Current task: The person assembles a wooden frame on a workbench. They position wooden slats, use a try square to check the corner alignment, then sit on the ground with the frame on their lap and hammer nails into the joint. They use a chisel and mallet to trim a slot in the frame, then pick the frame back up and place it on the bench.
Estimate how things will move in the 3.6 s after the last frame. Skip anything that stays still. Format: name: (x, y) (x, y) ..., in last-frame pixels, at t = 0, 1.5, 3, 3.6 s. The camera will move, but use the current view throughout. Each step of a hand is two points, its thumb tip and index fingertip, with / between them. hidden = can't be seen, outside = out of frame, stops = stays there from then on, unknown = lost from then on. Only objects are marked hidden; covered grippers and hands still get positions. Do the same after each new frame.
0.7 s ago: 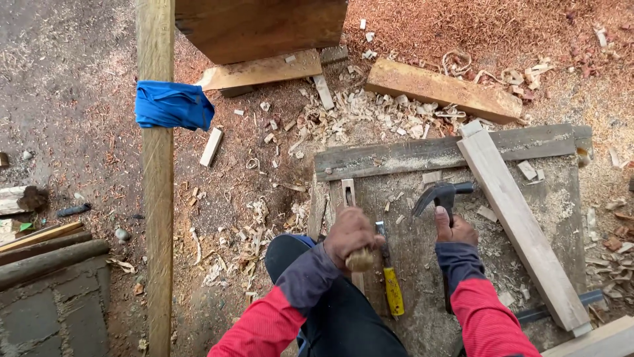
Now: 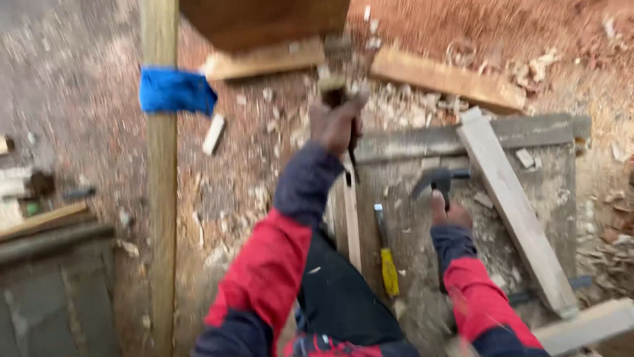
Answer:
wooden-handled chisel: (342, 124) (347, 156) (360, 234) (345, 153)
black claw hammer: (443, 200) (447, 213) stops
left hand: (360, 106)/(354, 124) (376, 144)/(361, 151) (380, 218)/(371, 217) (369, 130)/(362, 137)

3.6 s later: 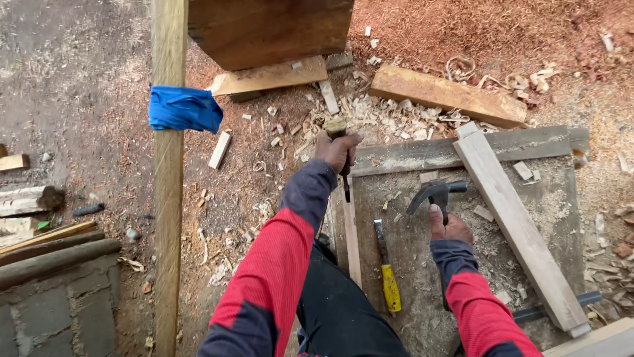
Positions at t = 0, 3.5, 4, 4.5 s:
wooden-handled chisel: (341, 157) (468, 356) stops
black claw hammer: (441, 214) (465, 246) stops
pale wooden slat with tenon ends: (521, 229) (521, 229) (560, 220) (446, 199)
right hand: (434, 203)/(437, 228) (367, 283)/(384, 277) (543, 218)/(589, 203) (457, 263)/(502, 229)

